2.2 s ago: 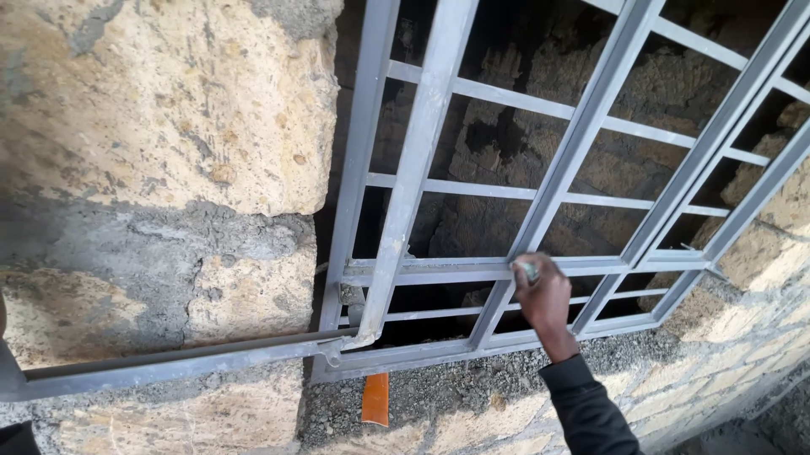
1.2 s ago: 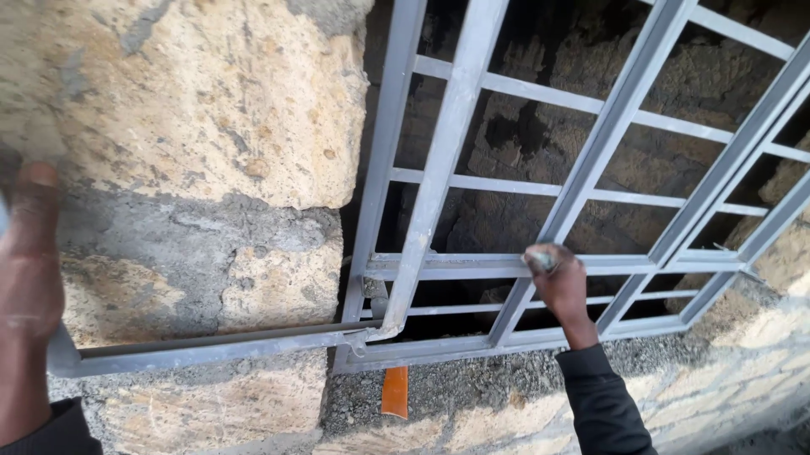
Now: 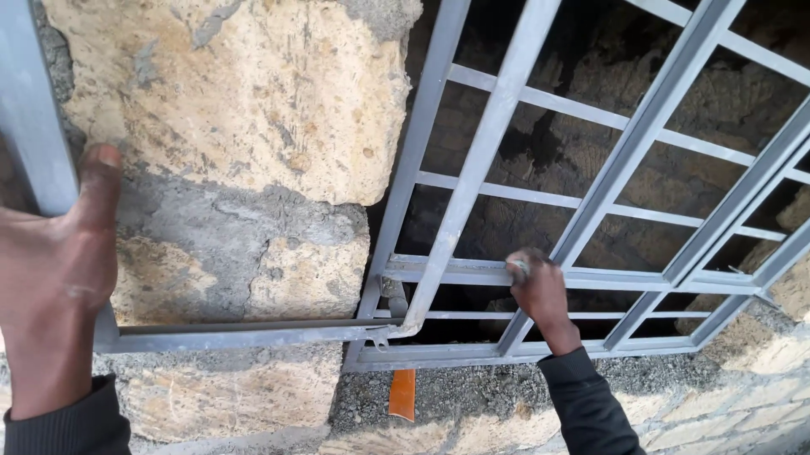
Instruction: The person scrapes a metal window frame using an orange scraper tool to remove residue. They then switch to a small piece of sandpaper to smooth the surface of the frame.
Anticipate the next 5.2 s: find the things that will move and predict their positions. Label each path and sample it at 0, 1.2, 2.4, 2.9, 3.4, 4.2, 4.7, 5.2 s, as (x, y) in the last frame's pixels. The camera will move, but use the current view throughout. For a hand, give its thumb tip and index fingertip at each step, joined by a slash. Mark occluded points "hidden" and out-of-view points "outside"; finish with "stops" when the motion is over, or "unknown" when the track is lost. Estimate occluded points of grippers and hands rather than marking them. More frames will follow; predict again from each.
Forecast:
small folded piece of sandpaper: (519, 267) (500, 264) (564, 280) (514, 262) (483, 266) (466, 273) (478, 260) (450, 269)
left hand: (114, 139)/(9, 128) (129, 133)/(62, 107) (66, 141)/(65, 236) (100, 147)/(61, 143) (115, 143)/(69, 134) (115, 145)/(51, 132) (99, 141)/(46, 145) (133, 151)/(86, 142)
right hand: (506, 262)/(506, 264) (495, 266)/(493, 259) (551, 273)/(557, 271) (493, 261)/(495, 256) (465, 265)/(466, 262) (459, 265)/(456, 261) (458, 257)/(459, 249) (442, 267)/(437, 259)

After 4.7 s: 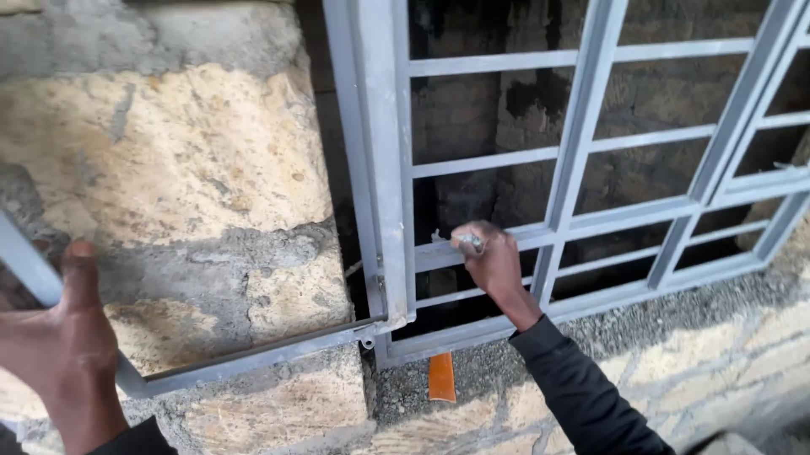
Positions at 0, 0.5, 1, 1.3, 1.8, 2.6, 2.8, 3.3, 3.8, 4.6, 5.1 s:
small folded piece of sandpaper: (471, 241) (445, 257) (491, 246) (450, 247) (480, 252) (427, 257) (435, 247) (434, 250) (430, 252) (389, 272) (395, 265)
left hand: (78, 235)/(41, 251) (99, 239)/(61, 243) (88, 238)/(53, 244) (85, 241)/outside (82, 246)/outside (75, 240)/(54, 251) (75, 241)/(49, 253) (76, 248)/(47, 260) (76, 244)/(53, 260) (62, 256)/(51, 262) (66, 252)/(49, 255)
right hand: (450, 243)/(449, 235) (438, 257)/(430, 251) (476, 243)/(478, 237) (436, 248)/(436, 241) (467, 253)/(467, 246) (420, 259)/(415, 253) (428, 252)/(422, 246) (425, 258)/(417, 252) (421, 258)/(412, 249) (390, 276)/(382, 265) (392, 268)/(385, 258)

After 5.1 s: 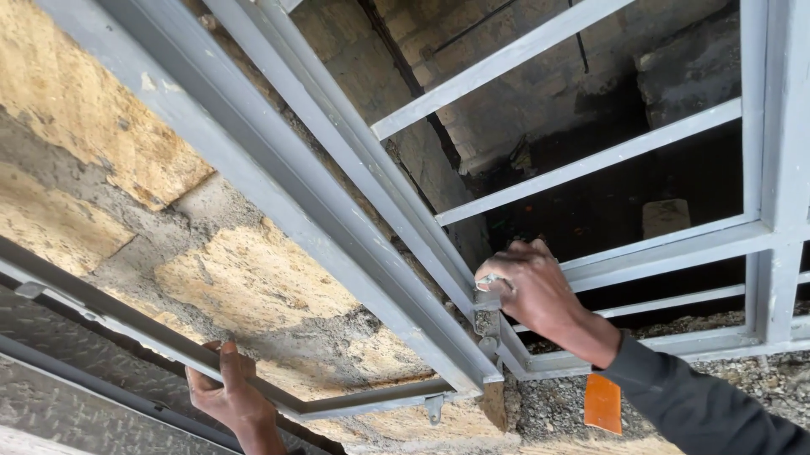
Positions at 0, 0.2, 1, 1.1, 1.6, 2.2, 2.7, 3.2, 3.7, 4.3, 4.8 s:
small folded piece of sandpaper: (494, 284) (492, 284) (482, 295) (485, 296) (478, 318) (483, 330) (481, 328) (482, 325) (486, 305) (495, 309) (505, 316)
left hand: (225, 342)/(221, 342) (228, 343)/(220, 341) (225, 343)/(224, 344) (226, 344)/(224, 343) (226, 349)/(226, 352) (225, 352)/(225, 355) (228, 349)/(228, 362) (229, 347)/(226, 351) (228, 342)/(219, 340) (230, 337)/(222, 339) (230, 338)/(225, 343)
right hand: (492, 287)/(479, 280) (498, 285)/(482, 284) (484, 304)/(472, 296) (490, 303)/(476, 298) (501, 332)/(475, 328) (502, 323)/(471, 337) (490, 333)/(467, 324) (518, 309)/(465, 315) (492, 305)/(475, 292) (500, 309)/(491, 301) (517, 309)/(508, 308)

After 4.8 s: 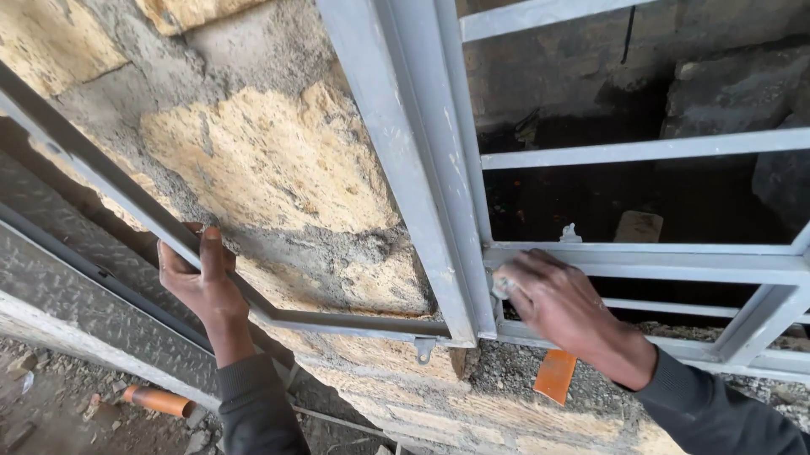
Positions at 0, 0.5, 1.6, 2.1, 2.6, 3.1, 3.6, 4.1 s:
small folded piece of sandpaper: (502, 286) (500, 274) (475, 288) hidden hidden hidden hidden hidden
right hand: (517, 282)/(508, 279) (510, 280)/(499, 273) (502, 280)/(470, 274) (503, 272)/(475, 277) (491, 279)/(473, 278) (489, 280)/(465, 276) (484, 272)/(467, 258) (486, 278)/(483, 282)

